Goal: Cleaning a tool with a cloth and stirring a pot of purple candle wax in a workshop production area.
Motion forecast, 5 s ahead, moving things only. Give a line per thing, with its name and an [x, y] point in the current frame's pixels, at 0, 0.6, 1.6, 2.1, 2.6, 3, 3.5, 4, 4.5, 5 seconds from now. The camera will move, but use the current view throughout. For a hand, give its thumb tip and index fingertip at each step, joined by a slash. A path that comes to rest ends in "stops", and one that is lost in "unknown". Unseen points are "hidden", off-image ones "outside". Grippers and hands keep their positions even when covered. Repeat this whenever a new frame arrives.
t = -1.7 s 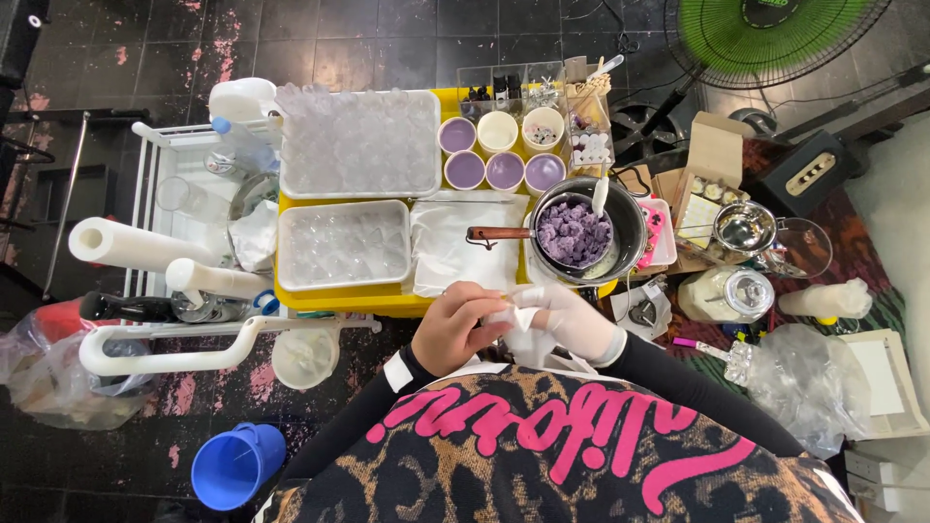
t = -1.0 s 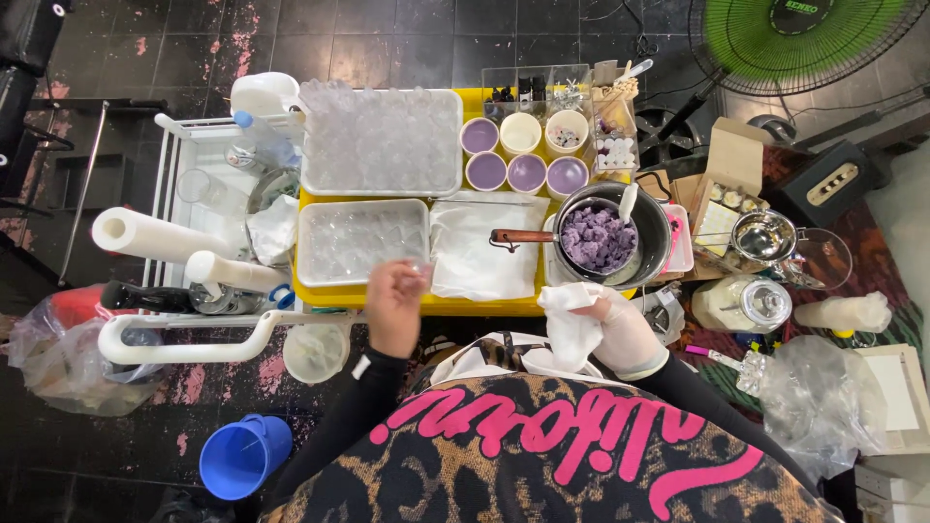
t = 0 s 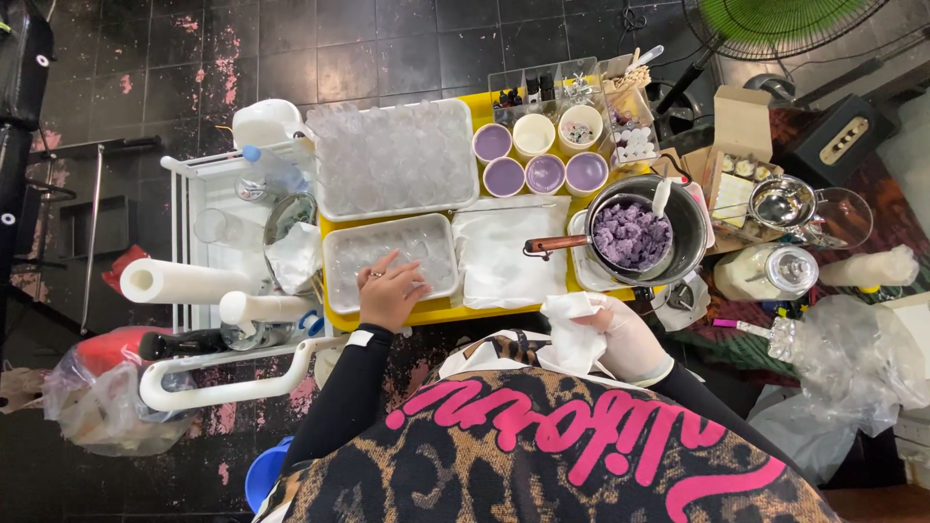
white wiping cloth: [573, 331] [569, 328] [488, 291] [502, 284] [484, 290] [502, 294] [503, 300] [499, 304] [498, 309] [517, 315]
small clear cube: hidden [423, 279] [479, 296] [464, 301] [464, 293] [474, 295] [479, 299] [479, 304] [480, 304] [493, 308]
left hand: [428, 289]/[418, 284] [436, 286]/[428, 275] [483, 307]/[472, 311] [471, 319]/[452, 287] [467, 307]/[453, 273] [471, 302]/[476, 285] [478, 308]/[474, 292] [493, 323]/[473, 296] [479, 311]/[476, 297] [490, 324]/[499, 311]
right hand: [576, 314]/[554, 308] [574, 307]/[551, 304] [493, 276]/[475, 287] [504, 274]/[488, 278] [489, 314]/[474, 287] [500, 310]/[484, 298] [498, 315]/[489, 286] [500, 328]/[488, 312] [516, 324]/[502, 316] [520, 311]/[495, 299]

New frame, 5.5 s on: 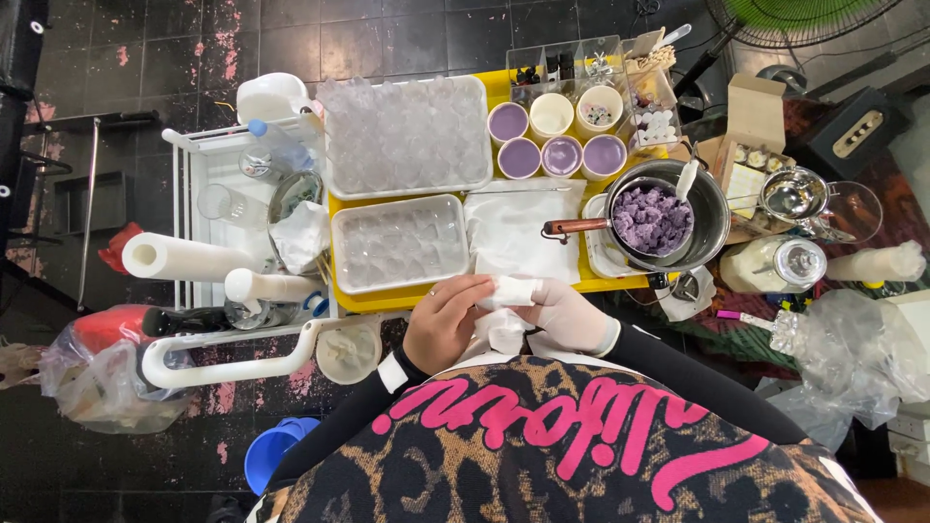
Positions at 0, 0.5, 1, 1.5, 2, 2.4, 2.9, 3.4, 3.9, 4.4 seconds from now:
white wiping cloth: [507, 308] [511, 296] [509, 301] [533, 284] [506, 286] [538, 302] [560, 301] [562, 299] [514, 297] [492, 275]
small clear cube: [487, 298] [493, 295] [488, 297] [487, 292] [500, 302] [421, 254] [449, 268] hidden hidden hidden
left hand: [477, 310]/[488, 285] [496, 312]/[498, 279] [485, 310]/[494, 282] [497, 314]/[478, 302] [521, 323]/[498, 322] [432, 264]/[412, 261] [461, 280]/[452, 254] [449, 278]/[454, 247] [486, 290]/[500, 264] [477, 277]/[469, 264]
right hand: [514, 308]/[491, 288] [532, 312]/[507, 288] [519, 312]/[500, 303] [536, 283]/[525, 278] [517, 289]/[494, 303] [538, 293]/[524, 303] [565, 284]/[549, 299] [568, 283]/[551, 292] [520, 305]/[508, 301] [532, 274]/[529, 259]

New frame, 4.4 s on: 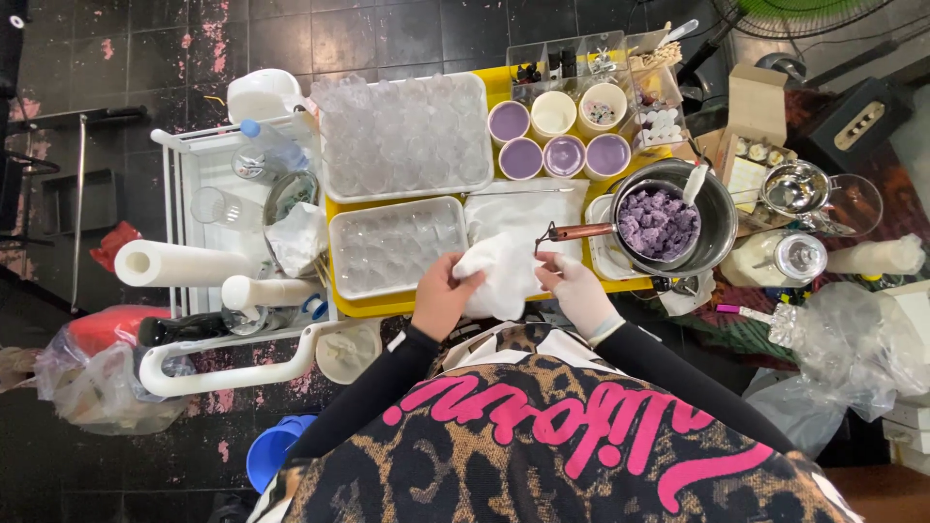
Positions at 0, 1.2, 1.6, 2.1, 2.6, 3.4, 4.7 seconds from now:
white wiping cloth: [497, 273] [593, 293] stops
white-handled metal spoon: [693, 186] [693, 186] [693, 186] [725, 243] [725, 257] [728, 236] [753, 220]
small wooden-handled pot of purple wax: [657, 224] [657, 224] [677, 258] [676, 261] [676, 260] [675, 248] [680, 249]
left hand: [482, 275]/[474, 261] [606, 284]/[603, 239] [615, 281]/[604, 258] [620, 270]/[613, 259] [623, 270]/[610, 263] [617, 261]/[607, 253] [625, 261]/[614, 253]
right hand: [538, 271]/[535, 257] [729, 249]/[770, 218] [688, 202]/[749, 154] [718, 238]/[710, 237] [716, 262]/[716, 256] [734, 249]/[734, 241] [791, 213]/[773, 223]

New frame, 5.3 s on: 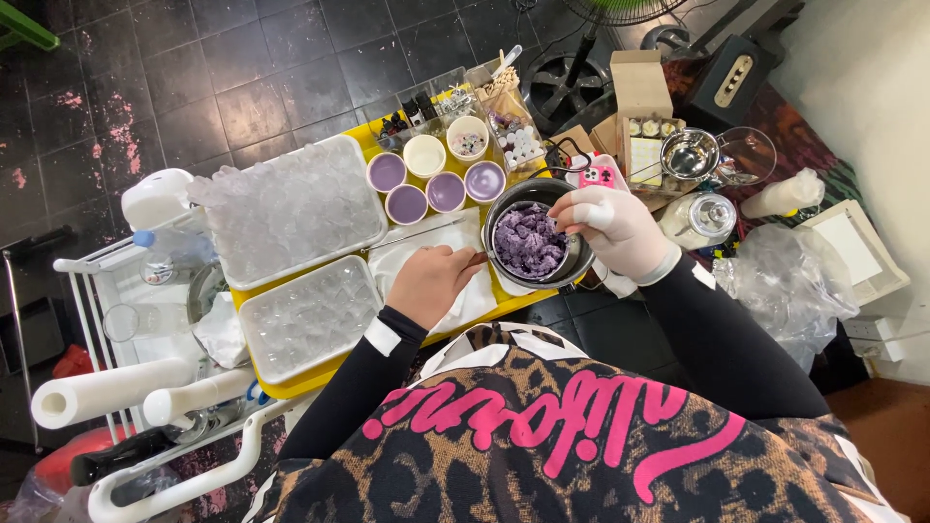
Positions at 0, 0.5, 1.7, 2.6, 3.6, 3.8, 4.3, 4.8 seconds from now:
white-handled metal spoon: [555, 224] [560, 251] [553, 250] [534, 259] [549, 232] [552, 241] [568, 245] [546, 238]
right hand: [571, 226]/[565, 225] [562, 253]/[560, 247] [556, 252]/[555, 246] [538, 261]/[543, 260] [561, 231]/[553, 229] [558, 239]/[558, 236] [584, 245]/[575, 243] [555, 240]/[550, 240]

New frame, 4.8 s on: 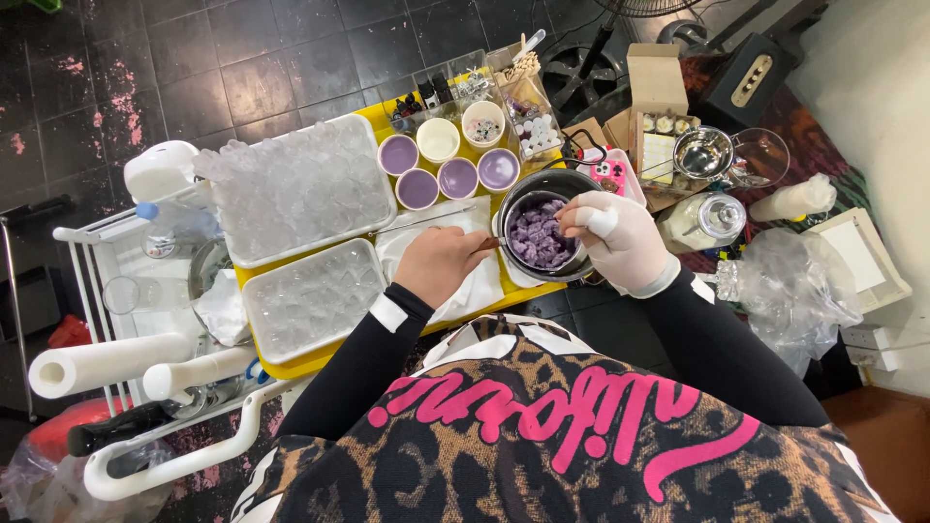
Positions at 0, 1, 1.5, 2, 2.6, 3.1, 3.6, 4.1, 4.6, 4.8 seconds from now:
white-handled metal spoon: [561, 227] [566, 238] [549, 226] [570, 238] [586, 228] [571, 234] [578, 249] [584, 258] [585, 235] [566, 232]
right hand: [569, 230]/[565, 229] [582, 241]/[578, 242] [557, 233]/[551, 230] [578, 238]/[575, 236] [598, 236]/[595, 231] [594, 250]/[583, 247] [595, 259]/[593, 256] [605, 260]/[603, 261] [611, 242]/[611, 244] [593, 247]/[579, 248]

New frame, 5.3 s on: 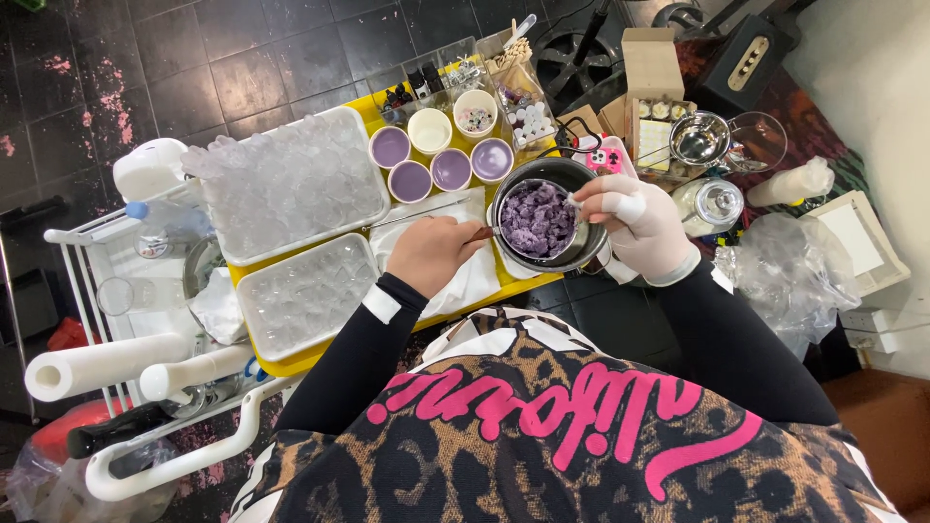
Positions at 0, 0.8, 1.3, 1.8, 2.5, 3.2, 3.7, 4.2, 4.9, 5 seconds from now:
white-handled metal spoon: [577, 202] [596, 173] [603, 168] [612, 196] [596, 199] [588, 202] [598, 202] [580, 234] [593, 189] [595, 188]
right hand: [600, 215]/[583, 210] [641, 147]/[627, 157] [650, 136]/[634, 148] [664, 175]/[646, 184] [625, 195]/[614, 204] [600, 205]/[602, 208] [621, 194]/[614, 197] [587, 221]/[587, 224] [631, 172]/[617, 181] [637, 171]/[622, 179]

